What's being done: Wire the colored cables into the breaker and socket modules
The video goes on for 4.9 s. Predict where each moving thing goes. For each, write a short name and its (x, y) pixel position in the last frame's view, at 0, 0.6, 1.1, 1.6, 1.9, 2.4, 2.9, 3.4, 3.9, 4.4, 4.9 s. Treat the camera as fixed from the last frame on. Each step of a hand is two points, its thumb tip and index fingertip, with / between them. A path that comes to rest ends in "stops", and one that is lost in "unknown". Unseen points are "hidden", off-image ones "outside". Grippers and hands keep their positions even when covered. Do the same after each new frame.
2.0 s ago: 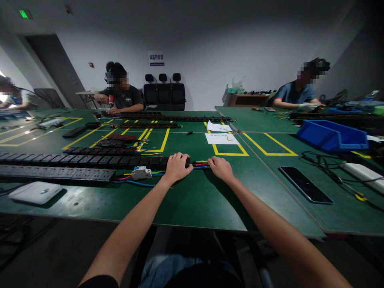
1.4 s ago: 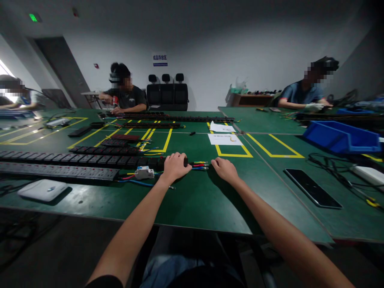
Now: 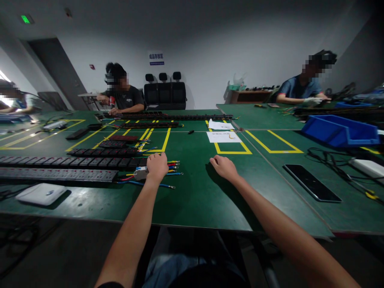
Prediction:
short black socket strip with colored wires: (104, 152) (104, 152) (104, 152) (103, 152) (112, 152) (141, 153) (148, 153) (147, 155) stops
left hand: (162, 162)/(163, 158) (166, 162)/(170, 160) unknown

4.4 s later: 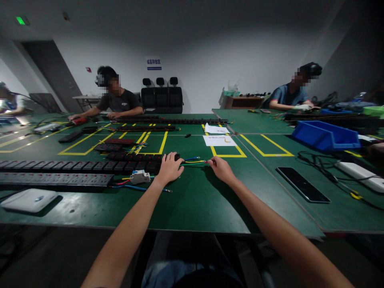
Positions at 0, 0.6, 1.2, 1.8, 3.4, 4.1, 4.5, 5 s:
left hand: (183, 166)/(184, 161) (183, 166)/(184, 161) (183, 163)/(183, 156) (153, 163)/(149, 157) unknown

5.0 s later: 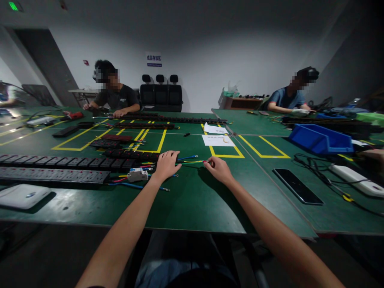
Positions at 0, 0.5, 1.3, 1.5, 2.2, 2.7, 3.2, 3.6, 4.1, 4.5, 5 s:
left hand: (180, 164)/(179, 152) (171, 164)/(179, 152) (173, 163)/(178, 153) (173, 163)/(178, 153) (173, 165)/(180, 157) (172, 164)/(178, 156) (173, 164)/(179, 155) (177, 165)/(179, 155) stops

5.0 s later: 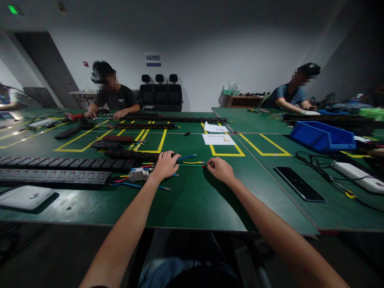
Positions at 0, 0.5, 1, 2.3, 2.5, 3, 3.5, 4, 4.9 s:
right hand: (209, 165)/(209, 166) (205, 164)/(207, 166) (205, 163)/(201, 164) (205, 164)/(200, 165) (205, 164)/(199, 165) (203, 161)/(195, 161) (204, 162)/(200, 162) (203, 166)/(204, 165) (210, 164)/(207, 167)

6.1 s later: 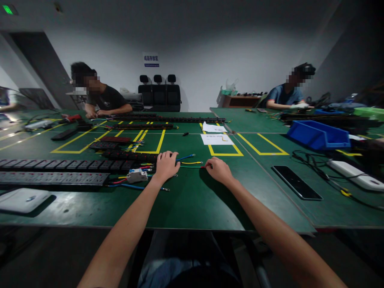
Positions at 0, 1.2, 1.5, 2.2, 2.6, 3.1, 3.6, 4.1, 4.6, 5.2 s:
right hand: (209, 166)/(206, 169) (209, 166)/(206, 169) (209, 166)/(206, 168) (209, 167)/(206, 168) (206, 159)/(202, 157) (195, 158)/(195, 160) (195, 158)/(195, 159) (195, 160)/(192, 156) (193, 158)/(193, 160) (192, 158)/(191, 156)

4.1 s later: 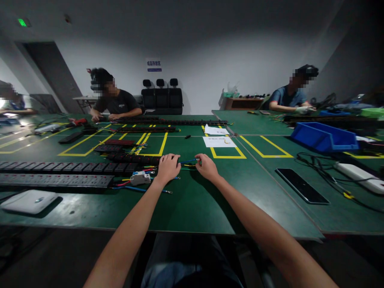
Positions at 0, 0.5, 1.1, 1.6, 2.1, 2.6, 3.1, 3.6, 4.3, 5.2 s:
right hand: (198, 163)/(195, 158) (195, 160)/(196, 163) (195, 160)/(194, 159) (196, 159)/(195, 158) (195, 155)/(195, 158) (194, 159)/(194, 160) (200, 157)/(201, 158) (306, 180)/(305, 177) (312, 182)/(311, 179) (304, 180)/(314, 179)

